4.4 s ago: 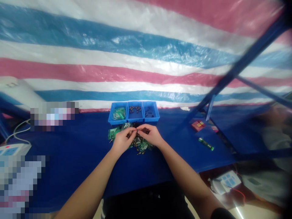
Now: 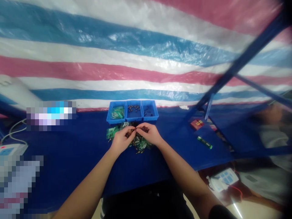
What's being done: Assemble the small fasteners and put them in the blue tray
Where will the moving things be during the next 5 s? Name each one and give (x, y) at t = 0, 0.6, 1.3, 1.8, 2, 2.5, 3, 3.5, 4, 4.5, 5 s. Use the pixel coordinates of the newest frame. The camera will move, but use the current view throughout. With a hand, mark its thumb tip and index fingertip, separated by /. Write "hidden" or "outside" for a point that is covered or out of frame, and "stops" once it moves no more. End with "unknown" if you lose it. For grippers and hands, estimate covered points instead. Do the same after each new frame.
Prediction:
small black fastener: (136, 128) (136, 128) (142, 123) (144, 119) (143, 119) (138, 131) (149, 110) hidden hidden hidden hidden
right hand: (138, 130)/(137, 128) (138, 131)/(136, 128) (143, 123)/(143, 122) (148, 119)/(155, 108) (147, 121)/(155, 109) (138, 131)/(140, 136) (150, 112)/(147, 110) (148, 107)/(148, 106) (138, 104)/(137, 104) (143, 125)/(142, 125) (141, 127)/(139, 125)

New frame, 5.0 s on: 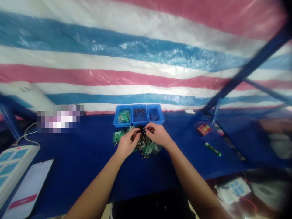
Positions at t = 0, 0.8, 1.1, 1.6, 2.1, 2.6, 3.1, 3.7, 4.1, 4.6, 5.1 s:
small black fastener: (145, 128) (142, 133) (142, 133) (141, 133) (140, 133) stops
left hand: (139, 135)/(139, 131) (140, 136)/(141, 132) (140, 136)/(141, 134) (140, 136)/(141, 134) (139, 135)/(140, 138) (140, 136)/(141, 137) (140, 136)/(140, 136) (140, 136)/(140, 138) (139, 135)/(137, 142) (139, 135)/(138, 141) (138, 135)/(138, 138)
right hand: (147, 131)/(146, 130) (145, 135)/(143, 134) (144, 136)/(142, 131) (143, 135)/(141, 133) (142, 137)/(140, 133) (142, 137)/(140, 133) (143, 136)/(140, 133) (143, 137)/(140, 133) (142, 137)/(139, 134) (142, 137)/(139, 134) (145, 132)/(143, 125)

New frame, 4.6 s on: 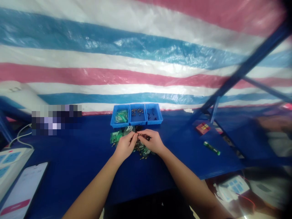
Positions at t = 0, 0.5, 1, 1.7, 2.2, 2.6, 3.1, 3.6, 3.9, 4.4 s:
small black fastener: (137, 133) (136, 134) (135, 132) (143, 129) (139, 130) stops
left hand: (137, 135)/(136, 141) (136, 135)/(136, 138) (134, 135)/(135, 137) (141, 134)/(142, 128) (139, 134)/(139, 133) (139, 134)/(139, 131) (139, 134)/(139, 135) (138, 134)/(139, 133) (139, 134)/(140, 132) (138, 133)/(139, 136)
right hand: (140, 138)/(137, 134) (143, 132)/(140, 125) (143, 134)/(143, 133) (144, 130)/(144, 127) (141, 135)/(140, 131) stops

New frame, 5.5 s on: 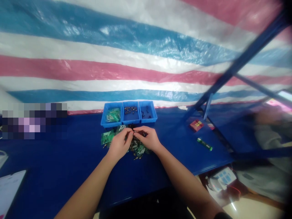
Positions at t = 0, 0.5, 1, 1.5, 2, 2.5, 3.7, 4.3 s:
small black fastener: (133, 131) (134, 132) (131, 131) (127, 128) (129, 130) (132, 132) stops
left hand: (132, 133)/(133, 132) (133, 134)/(132, 139) (130, 132)/(130, 137) (127, 131)/(127, 136) (128, 132)/(129, 137) (131, 133)/(130, 138) (133, 134)/(134, 135) (132, 133)/(133, 132)
right hand: (134, 134)/(133, 130) (135, 134)/(135, 133) (135, 133)/(134, 130) (139, 129)/(137, 126) (137, 137)/(136, 135) (135, 137)/(134, 134) (135, 132)/(133, 130) (134, 133)/(132, 129)

